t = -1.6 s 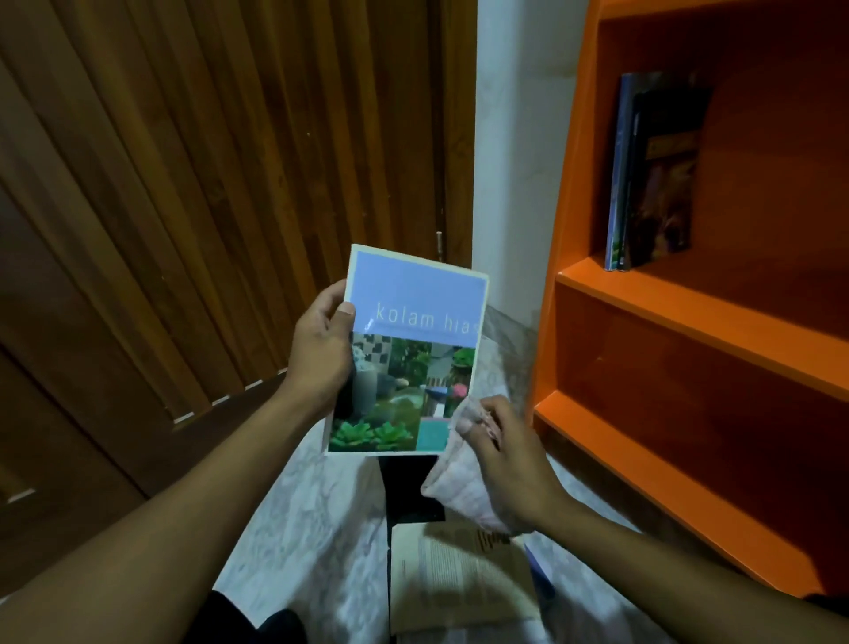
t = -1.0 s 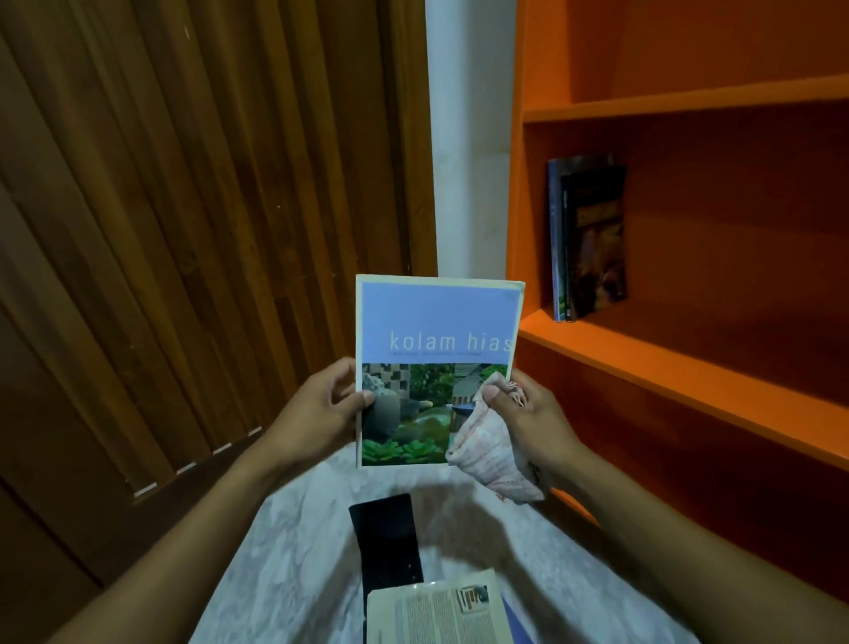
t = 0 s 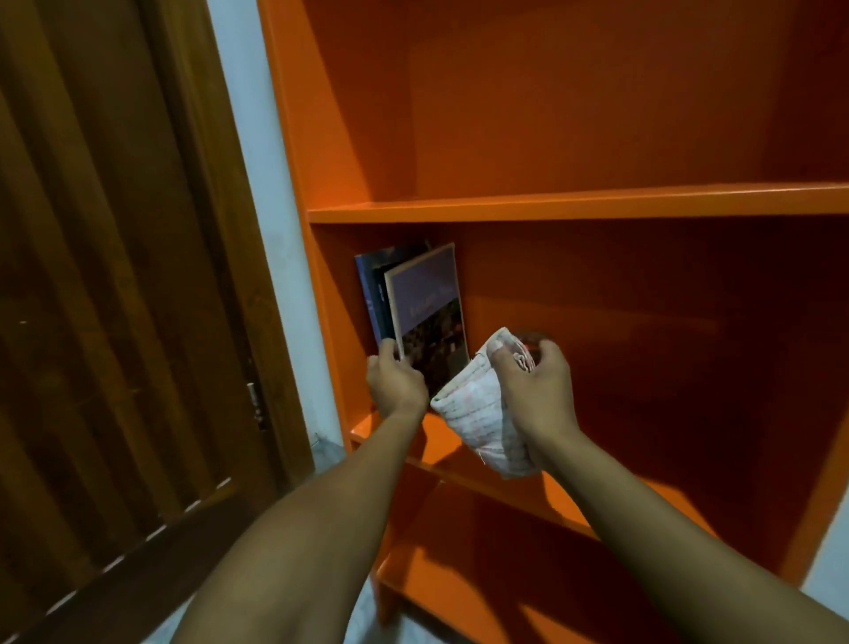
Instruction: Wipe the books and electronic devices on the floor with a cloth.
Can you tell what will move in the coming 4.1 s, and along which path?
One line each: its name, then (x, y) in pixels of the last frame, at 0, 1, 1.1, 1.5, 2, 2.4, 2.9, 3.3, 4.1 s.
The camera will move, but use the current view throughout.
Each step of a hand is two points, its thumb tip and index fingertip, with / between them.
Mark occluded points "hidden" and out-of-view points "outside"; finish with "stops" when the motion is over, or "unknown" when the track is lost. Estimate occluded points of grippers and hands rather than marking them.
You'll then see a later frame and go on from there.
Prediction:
white and pink checked cloth: (488, 405) (344, 551) (329, 589) outside (326, 636) (330, 639) outside (363, 617) (365, 539)
left hand: (394, 366)/(400, 359) (274, 520)/(274, 508) (241, 588)/(241, 574) outside outside outside outside outside (165, 626)/(196, 594)
right hand: (495, 337)/(503, 341) (345, 527)/(336, 525) (329, 556)/(322, 560) (307, 642)/outside (317, 614)/(334, 608) (328, 613)/(338, 628) (378, 632)/outside (308, 610)/(299, 617) (347, 542)/(338, 544)

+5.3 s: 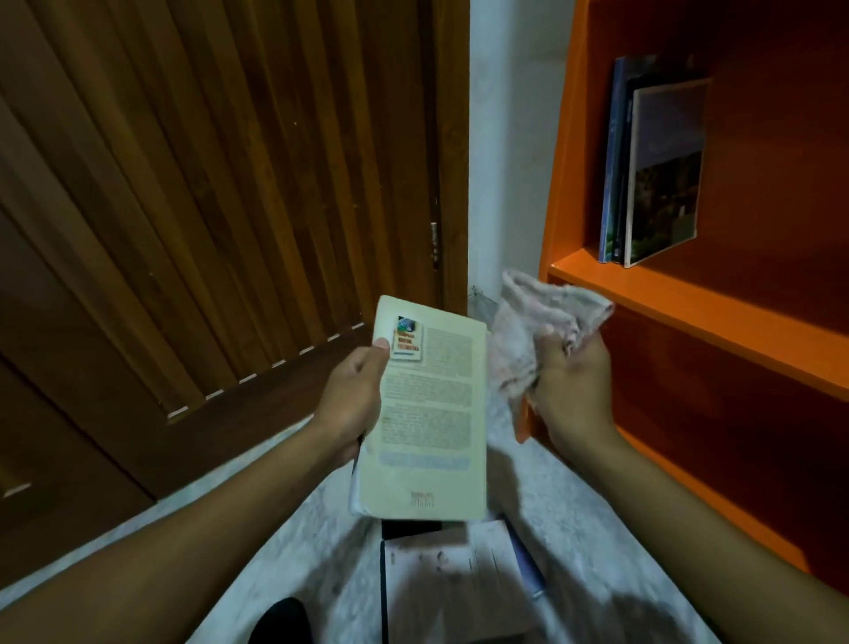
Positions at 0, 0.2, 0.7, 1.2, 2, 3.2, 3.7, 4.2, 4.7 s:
white and pink checked cloth: (541, 325) (452, 322) (447, 367) (404, 486) (496, 462) (527, 301) (451, 398) (494, 382) (414, 362)
cream 'Kompilasi Hukum Telematika' book: (426, 409) (445, 449) (452, 426) (390, 365) (431, 391) (455, 435) (398, 364) (390, 395) (419, 418)
left hand: (387, 343)/(405, 354) (422, 369)/(437, 391) (415, 360)/(429, 369) (339, 321)/(361, 321) (386, 337)/(373, 332) (420, 356)/(393, 297) (353, 311)/(326, 277) (335, 326)/(314, 285) (371, 336)/(356, 300)
right hand: (548, 324)/(537, 315) (483, 360)/(448, 297) (458, 412)/(423, 356) (447, 513)/(406, 499) (463, 418)/(454, 406) (523, 316)/(514, 284) (471, 429)/(444, 408) (507, 343)/(493, 345) (433, 411)/(387, 359)

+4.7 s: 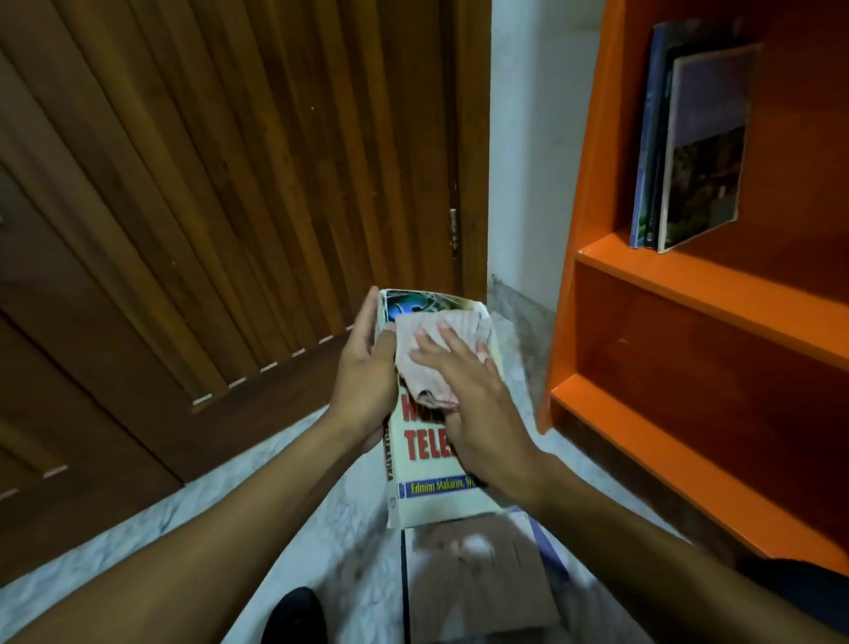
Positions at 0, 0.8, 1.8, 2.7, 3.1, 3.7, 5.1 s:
white and pink checked cloth: (438, 352) (486, 432) (761, 213) (827, 239) (684, 283) (519, 395) (563, 408)
cream 'Kompilasi Hukum Telematika' book: (442, 409) (413, 368) (667, 170) (738, 147) (733, 153) stops
white 'Allah' book with veiled face: (478, 579) (478, 579) (478, 579) (478, 579) (478, 579) (478, 579) (480, 487)
left hand: (394, 325)/(378, 289) (368, 286)/(337, 224) (634, 183)/(621, 167) (682, 175)/(678, 141) (596, 212)/(598, 194) (439, 505)/(425, 466) (458, 451)/(444, 452)
right hand: (457, 403)/(411, 349) (469, 384)/(486, 344) (805, 134)/(841, 117) outside (693, 253)/(680, 253) (524, 373)/(523, 381) (572, 390)/(566, 404)

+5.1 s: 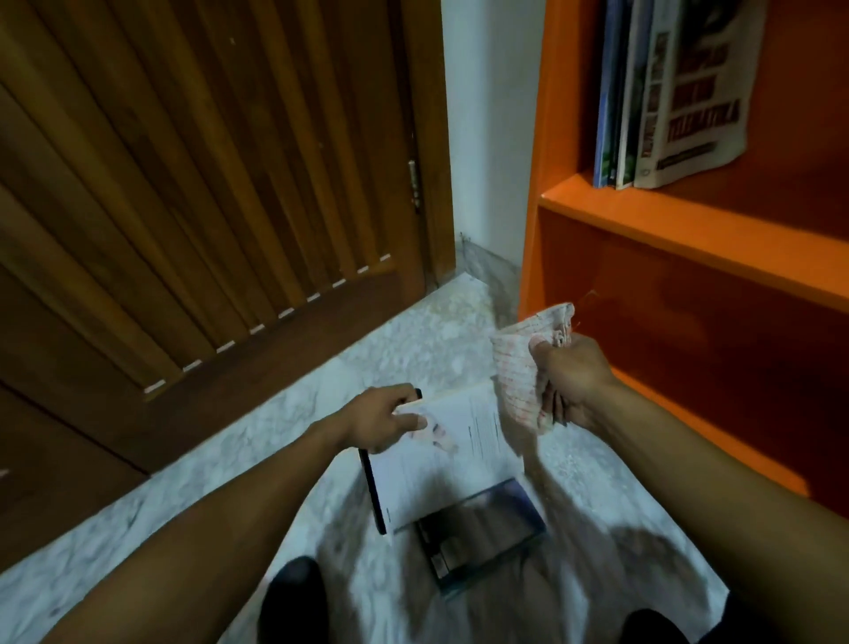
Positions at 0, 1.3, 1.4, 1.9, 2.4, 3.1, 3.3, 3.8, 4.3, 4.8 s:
white and pink checked cloth: (529, 365) (569, 256) (514, 260) (422, 398) (495, 267) (396, 403) (406, 422) (476, 408) (468, 358) (444, 335)
white 'Allah' book with veiled face: (440, 454) (436, 361) (439, 374) (383, 314) (402, 375) (389, 312) (364, 309) (395, 323) (401, 308) (416, 330)
left hand: (424, 418)/(411, 420) (388, 303)/(394, 312) (400, 312)/(408, 320) (319, 280)/(336, 293) (367, 310)/(377, 325) (324, 286)/(341, 296) (299, 281)/(317, 290) (323, 283)/(346, 288) (454, 293)/(365, 238) (356, 279)/(347, 268)
right hand: (538, 345)/(532, 360) (567, 251)/(545, 259) (519, 273)/(508, 239) (443, 423)/(416, 409) (505, 260)/(499, 226) (416, 440)/(376, 418) (418, 439)/(398, 434) (470, 345)/(439, 353) (443, 375)/(451, 344) (462, 370)/(432, 336)

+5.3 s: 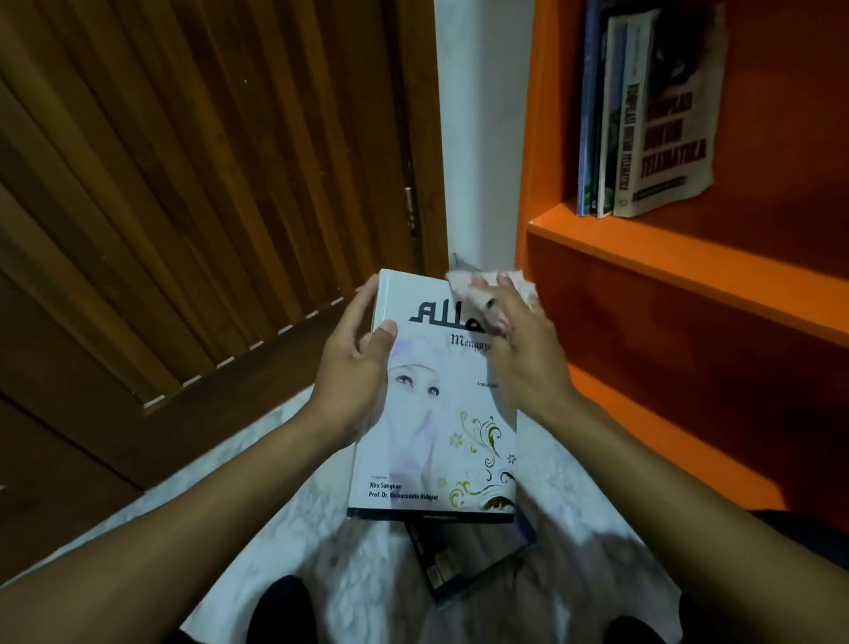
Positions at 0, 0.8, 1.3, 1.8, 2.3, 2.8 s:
white and pink checked cloth: (492, 296) (449, 406) (447, 292) (391, 415) (453, 446) (530, 368)
white 'Allah' book with veiled face: (438, 396) (359, 352) (434, 418) (387, 345) (373, 334) (462, 283)
left hand: (390, 326)/(379, 281) (292, 295)/(274, 260) (404, 318)/(406, 271) (319, 291)/(303, 259) (304, 273)/(296, 246) (398, 283)/(400, 245)
right hand: (495, 331)/(475, 283) (458, 392)/(441, 392) (425, 331)/(409, 275) (408, 456)/(371, 443) (439, 391)/(452, 353) (513, 298)/(511, 288)

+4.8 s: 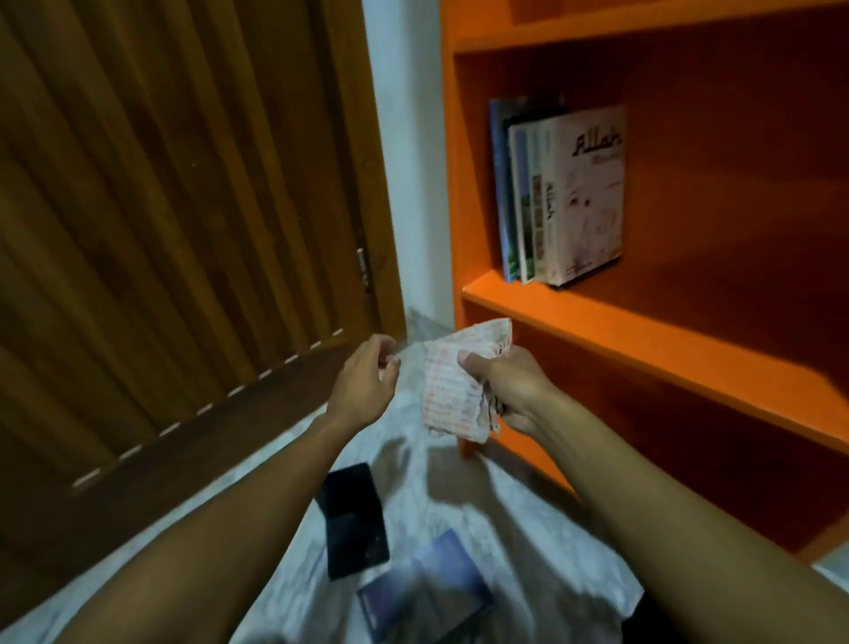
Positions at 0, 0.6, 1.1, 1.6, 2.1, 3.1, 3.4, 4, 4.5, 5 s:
white and pink checked cloth: (463, 381) (423, 450) (429, 450) (460, 462) (468, 468) (455, 476) (466, 474) (494, 360) (391, 407) (442, 393)
thin blue-purple book: (424, 588) (424, 588) (423, 591) (415, 534) (412, 586) (418, 623) (418, 592) (387, 399) (348, 370) (341, 403)
dark green book: hidden outside outside (389, 607) outside (382, 615) stops
left hand: (398, 356)/(398, 347) (399, 606)/(385, 575) (389, 601)/(387, 578) (387, 523)/(385, 535) (390, 569)/(400, 563) (392, 633)/(372, 634) (404, 569)/(404, 579) (354, 391)/(361, 396) (325, 372)/(334, 372) (312, 386)/(323, 396)
right hand: (463, 364)/(458, 357) (409, 433)/(415, 423) (415, 435)/(421, 418) (448, 444)/(455, 440) (455, 451)/(459, 441) (446, 458)/(454, 459) (453, 456)/(462, 457) (497, 343)/(493, 345) (412, 446)/(375, 418) (441, 381)/(440, 371)

